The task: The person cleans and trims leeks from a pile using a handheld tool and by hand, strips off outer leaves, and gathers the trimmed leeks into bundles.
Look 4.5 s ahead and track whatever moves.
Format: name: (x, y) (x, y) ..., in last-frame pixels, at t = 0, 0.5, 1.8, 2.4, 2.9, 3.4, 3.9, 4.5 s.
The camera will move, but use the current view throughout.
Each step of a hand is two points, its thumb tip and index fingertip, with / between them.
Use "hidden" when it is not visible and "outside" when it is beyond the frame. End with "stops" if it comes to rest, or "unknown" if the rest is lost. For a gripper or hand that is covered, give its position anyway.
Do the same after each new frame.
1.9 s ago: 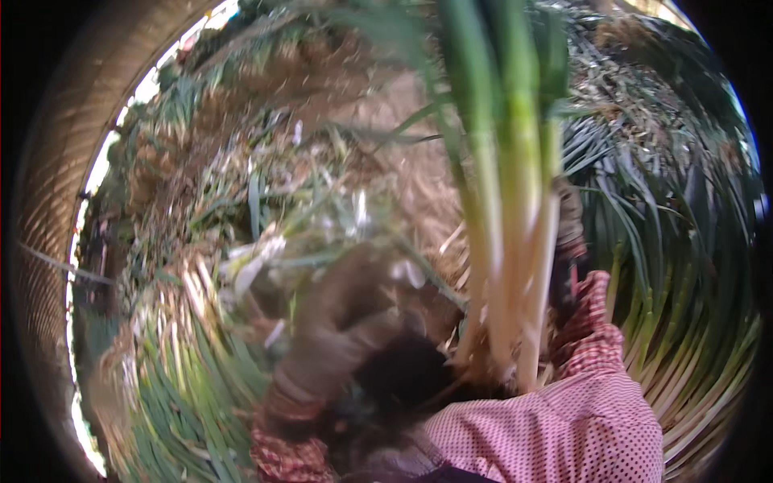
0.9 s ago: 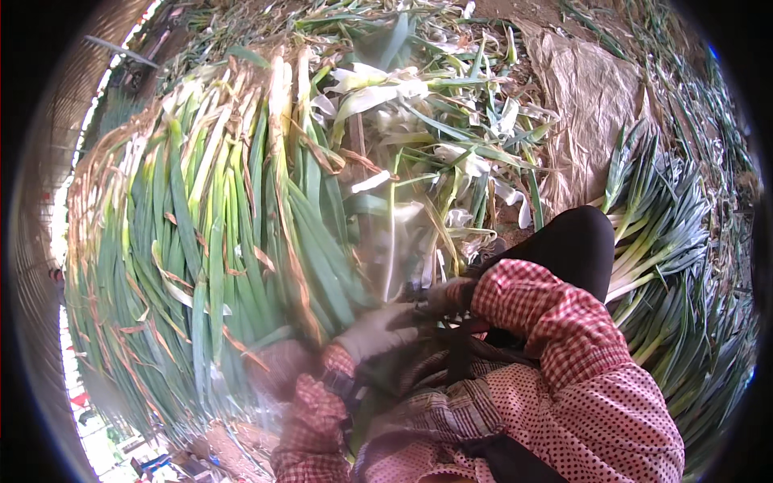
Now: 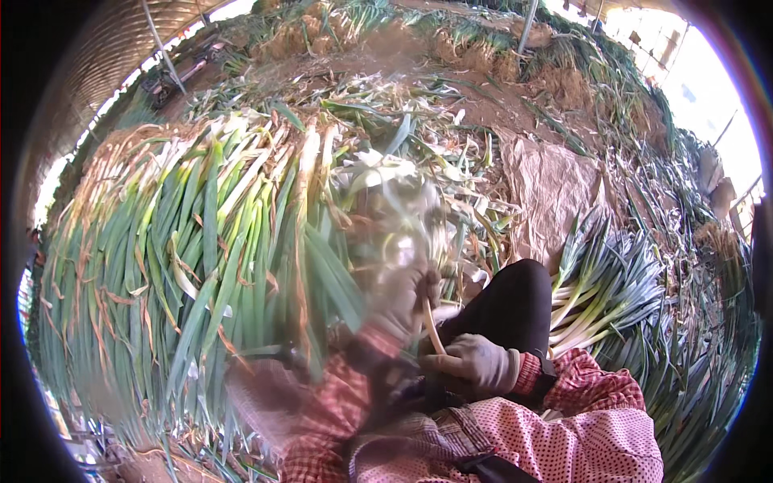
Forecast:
handheld peeling tool with hose: (425, 296) (418, 220) (407, 246) (427, 237) (432, 206) (384, 287) (360, 304) (380, 305)
leek: hidden hidden hidden (323, 201) (323, 201) (329, 223) (315, 229) (340, 226)
left hand: (420, 253)/(437, 262) (457, 301)/(450, 273) (366, 241)/(354, 224) (375, 187)/(373, 181) (326, 192)/(304, 191) (336, 239)/(318, 242) (304, 241)/(304, 247) (337, 251)/(328, 255)
right hand: (447, 376)/(428, 366) (429, 235)/(425, 230) (412, 268)/(406, 238) (423, 223)/(429, 202) (436, 229)/(438, 199) (384, 307)/(378, 259) (367, 301)/(358, 251) (385, 302)/(382, 257)

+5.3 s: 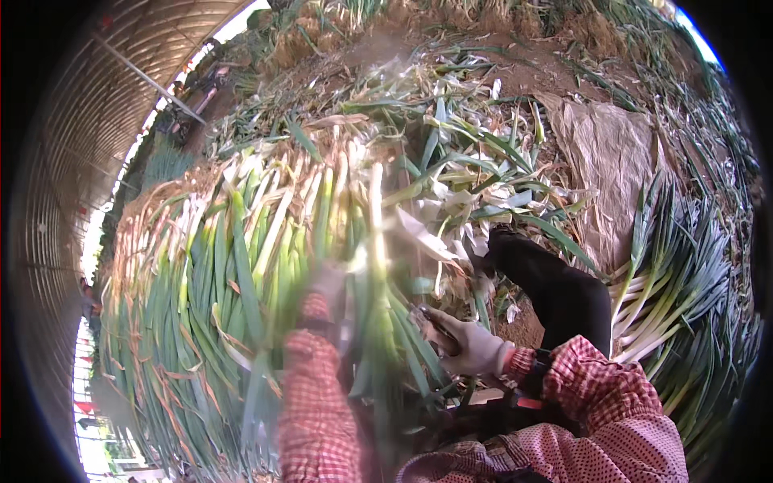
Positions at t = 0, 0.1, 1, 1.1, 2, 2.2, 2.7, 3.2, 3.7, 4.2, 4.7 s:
handheld peeling tool with hose: (432, 331) (436, 305) (421, 275) (425, 260) (409, 229) (438, 226) (419, 268) (378, 233) (419, 266) (431, 338) (398, 246)
leek: (379, 278) (379, 278) (408, 282) (440, 285) (456, 289) stops
leek: hidden hidden (379, 220) (379, 220) (396, 229) (406, 241) (404, 255) stops
leek: hidden hidden hidden hidden hidden hidden (348, 194) (348, 194) (330, 97) (371, 265) (372, 265)
left hand: (346, 268)/(341, 268) (344, 243)/(333, 248) (410, 299)/(404, 287) (415, 293)/(413, 287) (401, 270)/(381, 267) (403, 268)/(391, 271) (397, 270)/(388, 262) (336, 227)/(316, 222) (333, 84)/(326, 103) (366, 291)/(365, 295) (370, 291)/(369, 293)
right hand: (446, 358)/(430, 306) (443, 334)/(434, 284) (431, 306)/(414, 251) (434, 288)/(420, 239) (412, 250)/(409, 208) (435, 242)/(447, 206) (426, 293)/(413, 249) (381, 259)/(373, 215) (431, 303)/(425, 244) (451, 369)/(428, 316) (408, 266)/(401, 225)

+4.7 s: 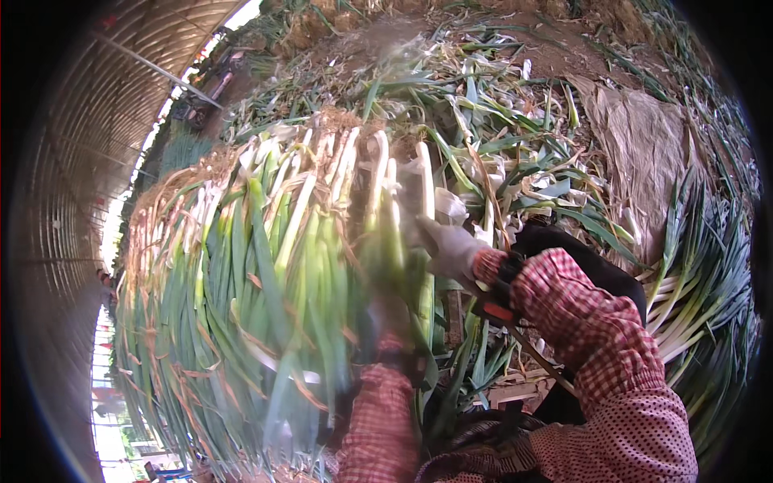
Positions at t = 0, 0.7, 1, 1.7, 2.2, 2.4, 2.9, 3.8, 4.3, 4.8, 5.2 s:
handheld peeling tool with hose: (423, 239) (436, 214) (425, 305) (429, 298) (431, 226) (447, 224) (439, 220) (441, 264) (423, 294) (435, 269) (449, 294)
leek: (395, 260) (395, 243) (395, 243) (395, 243) (395, 243) (395, 243) (395, 243) (395, 243) (434, 250) (413, 251) (413, 251)
leek: (372, 229) (372, 229) (372, 229) (380, 241) (380, 241) (377, 238) (374, 238) (366, 242) (391, 235) (391, 247) (391, 247)
leek: hidden hidden hidden hidden hidden hidden hidden hidden hidden (342, 223) (376, 235)
left hand: (392, 286)/(391, 287) (310, 148)/(307, 149) (372, 258)/(360, 254) (384, 268)/(368, 268) (398, 279)/(381, 267) (392, 276)/(376, 267) (383, 281)/(373, 273) (371, 276)/(372, 269) (434, 310)/(436, 295) (387, 270)/(370, 264) (388, 275)/(371, 270)
right hand: (433, 261)/(425, 217) (436, 237)/(434, 195) (438, 334)/(419, 278) (439, 326)/(428, 267) (436, 249)/(430, 204) (451, 247)/(450, 208) (439, 251)/(443, 199) (446, 293)/(437, 235) (446, 310)/(414, 262) (450, 298)/(418, 255) (466, 325)/(441, 268)

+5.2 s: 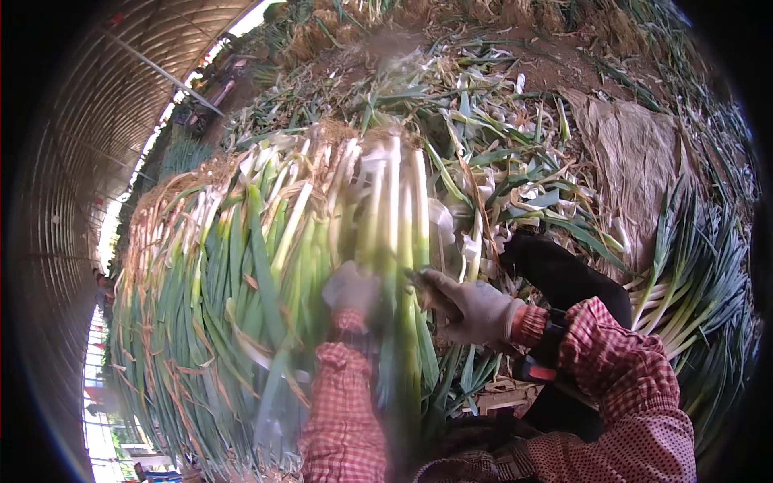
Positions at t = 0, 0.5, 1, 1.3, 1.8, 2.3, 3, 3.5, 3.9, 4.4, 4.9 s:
handheld peeling tool with hose: (435, 298) (405, 219) (421, 336) (407, 257) (432, 303) (432, 352) (426, 278) (412, 253) (418, 275) (429, 274) (409, 231)
leek: (367, 242) (366, 245) (366, 263) (369, 263) (355, 275) (368, 258) (368, 258) (368, 258) (368, 258) (368, 258) hidden
leek: hidden hidden hidden hidden hidden hidden hidden (334, 226) (334, 226) (347, 247) (378, 266)
left hand: (378, 281)/(361, 276) (377, 282)/(351, 279) (371, 285)/(345, 279) (369, 293)/(350, 288) (355, 294)/(345, 284) (341, 281)/(341, 282) (320, 126)/(304, 118) (365, 268)/(350, 273) (375, 277)/(360, 271) (385, 293)/(373, 286) (377, 296)/(365, 287)
right hand: (452, 328)/(427, 273) (413, 244)/(409, 209) (438, 368)/(413, 309) (412, 289)/(404, 241) (439, 339)/(427, 278) (450, 383)/(427, 323) (442, 306)/(422, 261) (411, 284)/(402, 244) (422, 304)/(419, 251) (440, 305)/(424, 257) (421, 261)/(418, 228)

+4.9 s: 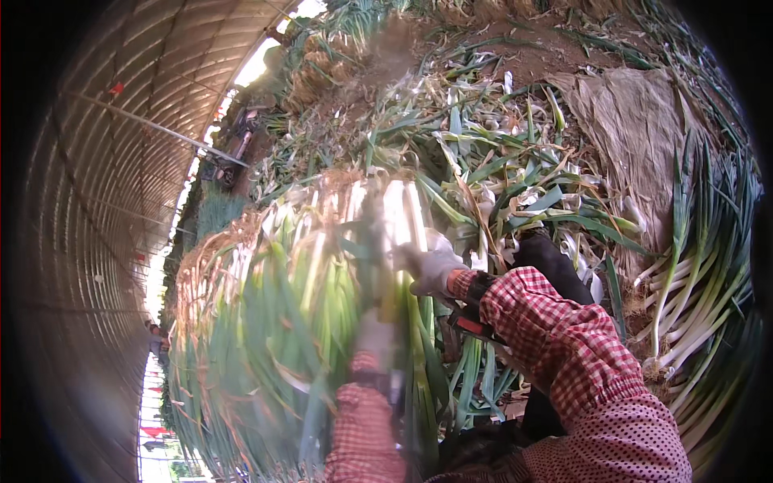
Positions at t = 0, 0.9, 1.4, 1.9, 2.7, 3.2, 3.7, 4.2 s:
handheld peeling tool with hose: (407, 261) (402, 255) (426, 257) (458, 306) (371, 273) (412, 313) (398, 262) (418, 330)
leek: (386, 296) (378, 307) (385, 289) (402, 311) (397, 319) stops
leek: hidden hidden hidden (343, 270) (359, 273) (377, 287) (374, 305) (380, 308)
left hand: (393, 321)/(383, 315) (373, 321)/(386, 325) (402, 302)/(382, 292) (413, 324)/(405, 323) (362, 298)/(342, 293) (386, 325)/(364, 312) (385, 342)/(369, 327) (397, 340)/(384, 331)
right hand: (421, 286)/(415, 256) (405, 277)/(401, 237) (435, 285)/(421, 244) (464, 334)/(447, 282) (374, 294)/(369, 258) (413, 344)/(405, 294) (398, 286)/(396, 246) (422, 357)/(409, 304)

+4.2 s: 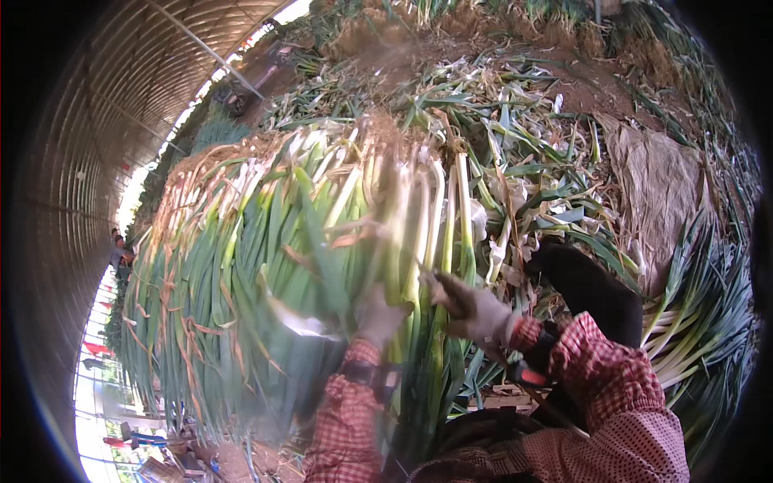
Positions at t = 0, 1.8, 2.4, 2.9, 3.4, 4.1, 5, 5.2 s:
handheld peeling tool with hose: (447, 295) (423, 242) (422, 211) (424, 292) (412, 179) (434, 290) (440, 256) (455, 239)
leek: hidden (383, 217) (383, 217) (383, 217) (386, 237) (388, 233) (387, 227) (407, 238)
left hand: (409, 302)/(393, 290) (356, 244)/(349, 252) (350, 215)/(347, 214) (385, 269)/(367, 267) (388, 279)/(370, 276) (362, 236)/(361, 240) (393, 251)/(375, 240) (406, 284)/(383, 264)
right hand: (445, 323)/(443, 266) (425, 264)/(421, 228) (415, 230)/(414, 201) (432, 319)/(421, 265) (409, 205)/(418, 179) (443, 321)/(432, 268) (435, 283)/(432, 233) (452, 272)/(457, 222)

